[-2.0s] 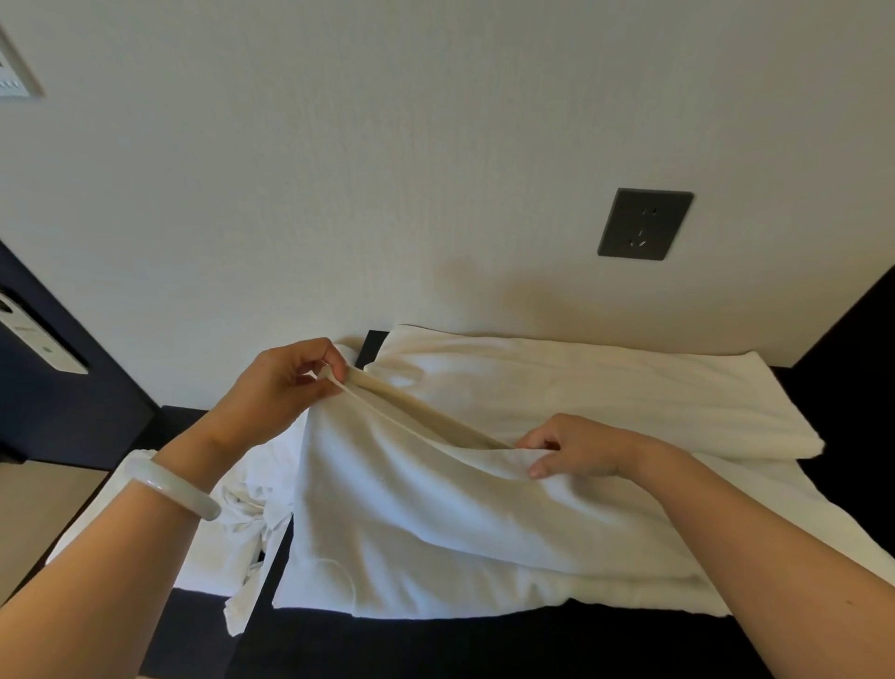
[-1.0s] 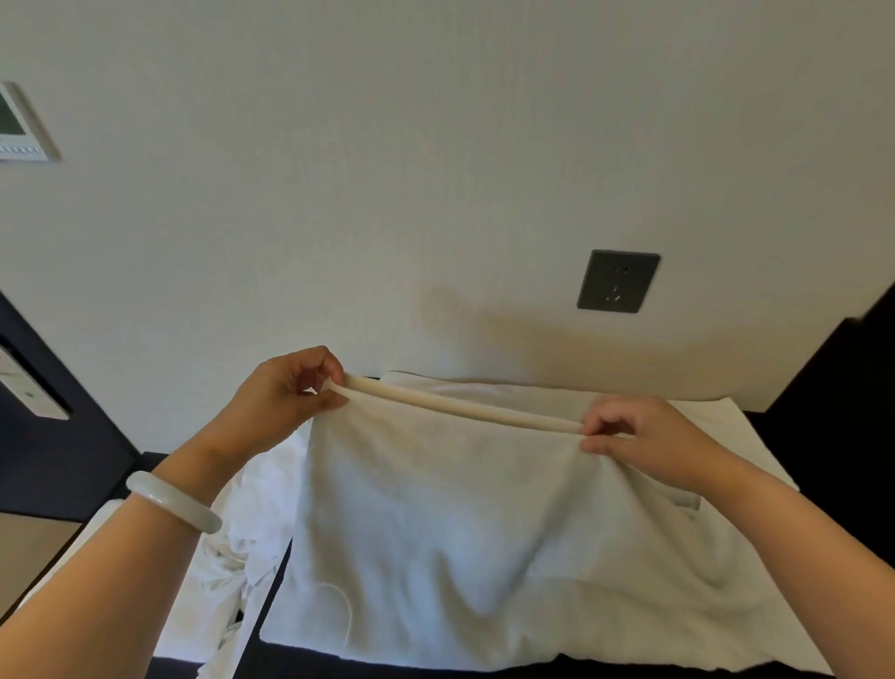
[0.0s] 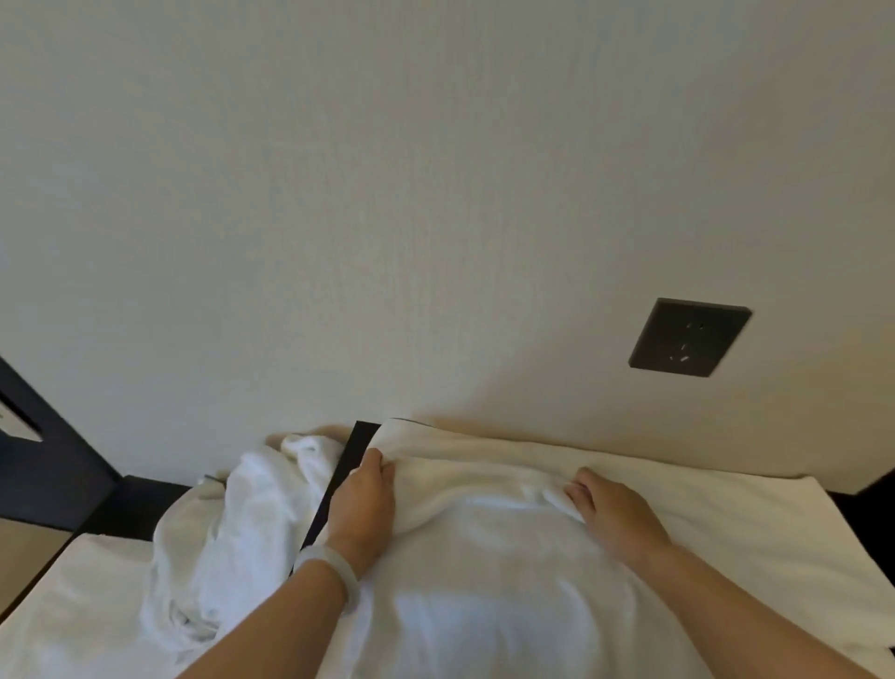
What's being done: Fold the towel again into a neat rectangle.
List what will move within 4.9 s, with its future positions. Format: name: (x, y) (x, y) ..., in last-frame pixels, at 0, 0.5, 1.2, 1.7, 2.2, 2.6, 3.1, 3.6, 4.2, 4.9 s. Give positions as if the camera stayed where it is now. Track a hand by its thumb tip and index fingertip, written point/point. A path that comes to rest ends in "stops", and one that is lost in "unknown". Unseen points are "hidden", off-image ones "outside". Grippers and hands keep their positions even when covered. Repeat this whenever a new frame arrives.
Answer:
large white towel: (552, 581) outside outside outside outside outside outside outside (779, 640) outside
left hand: (386, 462)/(381, 474) (357, 594)/(350, 605) (370, 510)/(365, 520) (383, 498)/(371, 521) (308, 169)/(305, 224) (384, 66)/(376, 129) (331, 23)/(334, 87) (255, 38)/(210, 104) (261, 273)/(247, 300) (249, 382)/(241, 378)
right hand: (567, 485)/(582, 503) (581, 620)/(599, 652) (578, 584)/(598, 593) (600, 590)/(625, 597) (834, 577)/(891, 615) outside outside outside outside outside

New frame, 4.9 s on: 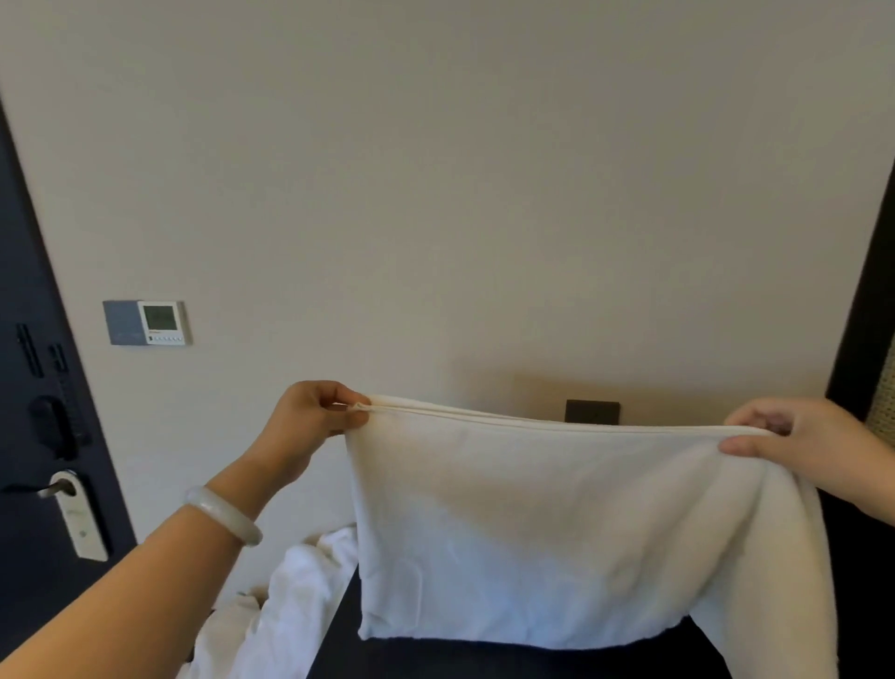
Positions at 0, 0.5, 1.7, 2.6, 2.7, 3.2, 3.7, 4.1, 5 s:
large white towel: (608, 532) (593, 599) outside (519, 650) (519, 651) (529, 656) (494, 662) outside outside
left hand: (363, 420)/(364, 414) (382, 491)/(388, 478) (416, 647)/(403, 616) (400, 541)/(401, 547) (399, 538)/(400, 544) (401, 538)/(391, 554) outside outside (375, 673)/(360, 627)
right hand: (713, 458)/(722, 440) (688, 536)/(686, 522) (512, 595)/(522, 568) (502, 581)/(508, 570) (505, 581)/(518, 575) (500, 550)/(512, 548) (399, 582)/(396, 548) (384, 592)/(392, 552) (385, 601)/(388, 564)

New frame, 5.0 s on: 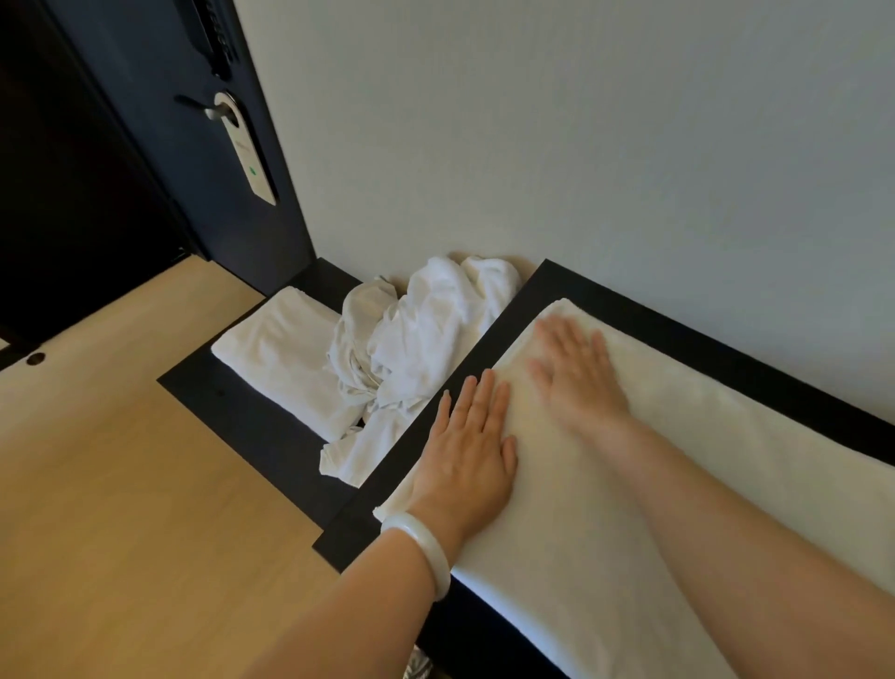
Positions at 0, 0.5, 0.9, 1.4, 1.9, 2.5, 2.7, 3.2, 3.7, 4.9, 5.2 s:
large white towel: (636, 518) (674, 560) (698, 563) (679, 544) (657, 508) (693, 529) (700, 539) (672, 536) (674, 497) (684, 492) (682, 491)
left hand: (511, 429)/(503, 376) (508, 431)/(501, 378) (610, 508)/(616, 461) (837, 610)/(828, 525) (745, 568)/(738, 505) (775, 596)/(760, 526) (774, 597)/(761, 527) (768, 599)/(756, 532) (799, 519)/(766, 461) (802, 491)/(795, 443) (801, 490)/(798, 440)
right hand: (534, 359)/(545, 321) (700, 454)/(728, 423) (715, 578)/(735, 522) outside/(884, 642) outside outside outside outside outside outside outside

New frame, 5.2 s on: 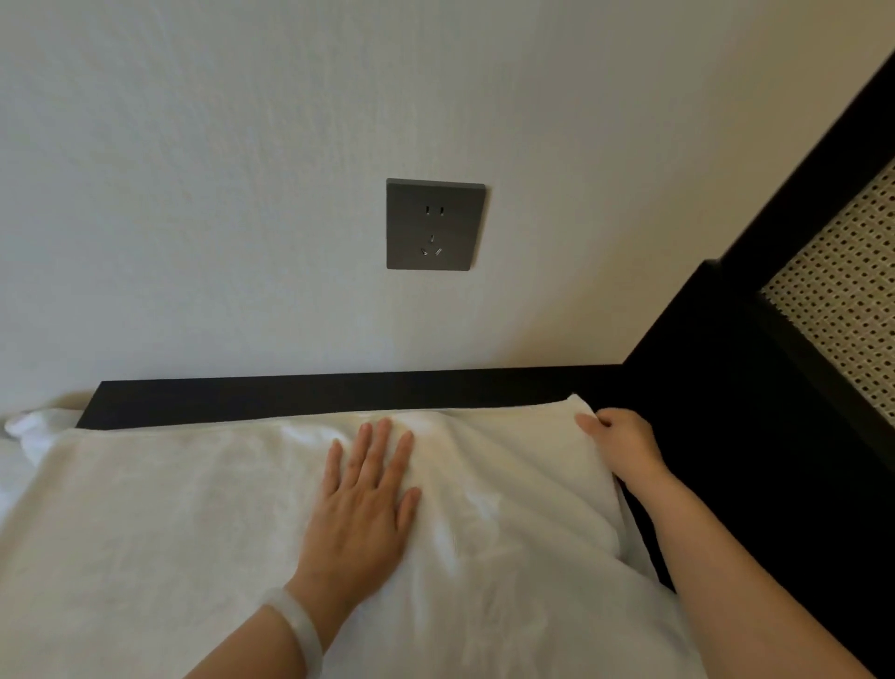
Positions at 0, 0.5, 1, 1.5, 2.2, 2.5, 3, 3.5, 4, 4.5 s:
large white towel: (336, 553) (332, 561) (328, 559) (325, 550) (332, 553) (345, 549) (339, 545) (342, 547) (344, 549) (365, 542)
left hand: (411, 486)/(401, 436) (413, 487)/(404, 436) (410, 482)/(386, 432) (409, 484)/(391, 439) (407, 484)/(368, 441) (389, 435)/(381, 397) (389, 414)/(382, 411) (386, 409)/(374, 421) (370, 413)/(364, 429) (362, 387)/(355, 401)
right hand: (579, 414)/(586, 435) (531, 508)/(546, 496) (556, 449)/(565, 429) (549, 470)/(549, 450) (576, 392)/(586, 402) (555, 400)/(552, 384) (570, 416)/(570, 402) (576, 404)/(581, 405) (567, 415)/(571, 417) (565, 391)/(568, 390)

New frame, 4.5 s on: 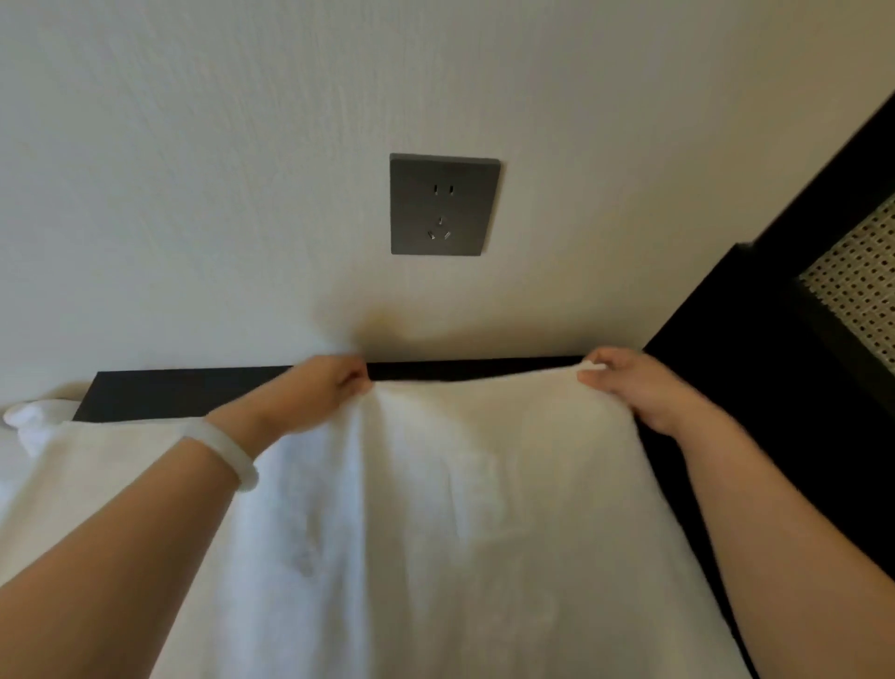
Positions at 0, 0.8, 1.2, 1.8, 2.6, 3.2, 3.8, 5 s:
large white towel: (371, 539) (350, 543) (350, 557) (333, 615) (368, 559) (369, 550) (353, 564) (336, 558)
left hand: (366, 379)/(360, 394) (532, 490)/(537, 435) (548, 489)/(542, 427) (522, 586)/(521, 500) (308, 555)/(298, 497) (242, 480)/(224, 430) (64, 461)/(43, 468) (194, 484)/(191, 445)
right hand: (580, 383)/(583, 382) (597, 483)/(597, 481) (687, 587)/(669, 608) (588, 593)/(590, 527) (485, 432)/(483, 395) (341, 463)/(356, 423) (323, 469)/(344, 406) (270, 478)/(291, 426)

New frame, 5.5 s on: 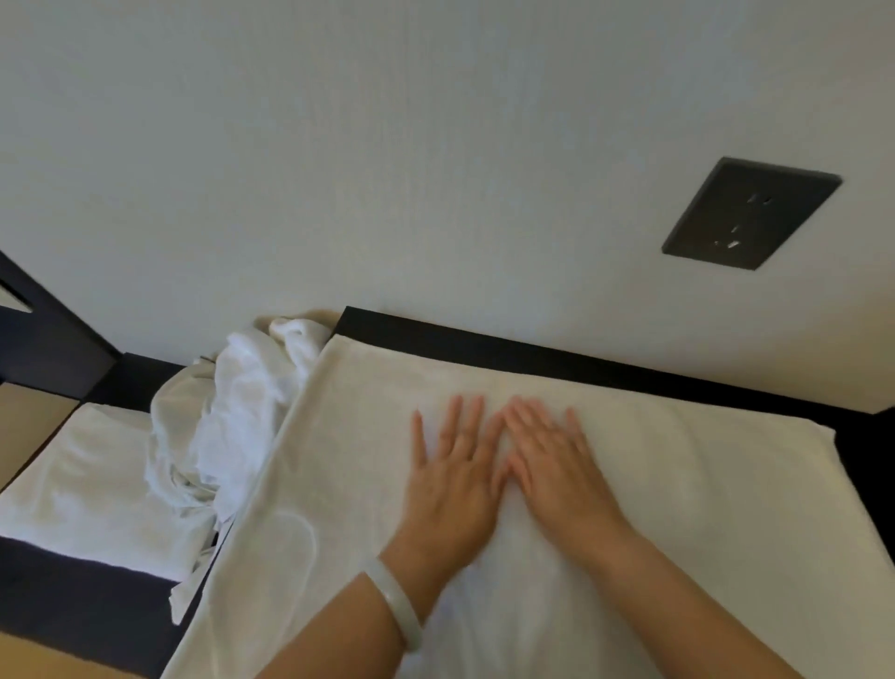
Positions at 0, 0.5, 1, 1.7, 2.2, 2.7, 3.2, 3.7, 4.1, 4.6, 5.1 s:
large white towel: (538, 525) (547, 554) (560, 577) (556, 600) (537, 620) (560, 606) (526, 581) (539, 570) (521, 574) (517, 578) (515, 570)
left hand: (497, 463)/(486, 418) (513, 536)/(503, 478) (465, 664)/(459, 579) (277, 647)/(261, 560) (197, 628)/(197, 660) (409, 625)/(417, 565) (578, 609)/(578, 537) (679, 591)/(667, 528) (691, 594)/(678, 523) outside/(753, 635) outside/(757, 641)
right hand: (513, 457)/(516, 418) (563, 519)/(574, 479) (536, 660)/(557, 591) (614, 643)/(659, 591) (385, 628)/(401, 541) (404, 640)/(411, 568) (731, 663)/(741, 596) outside outside outside outside

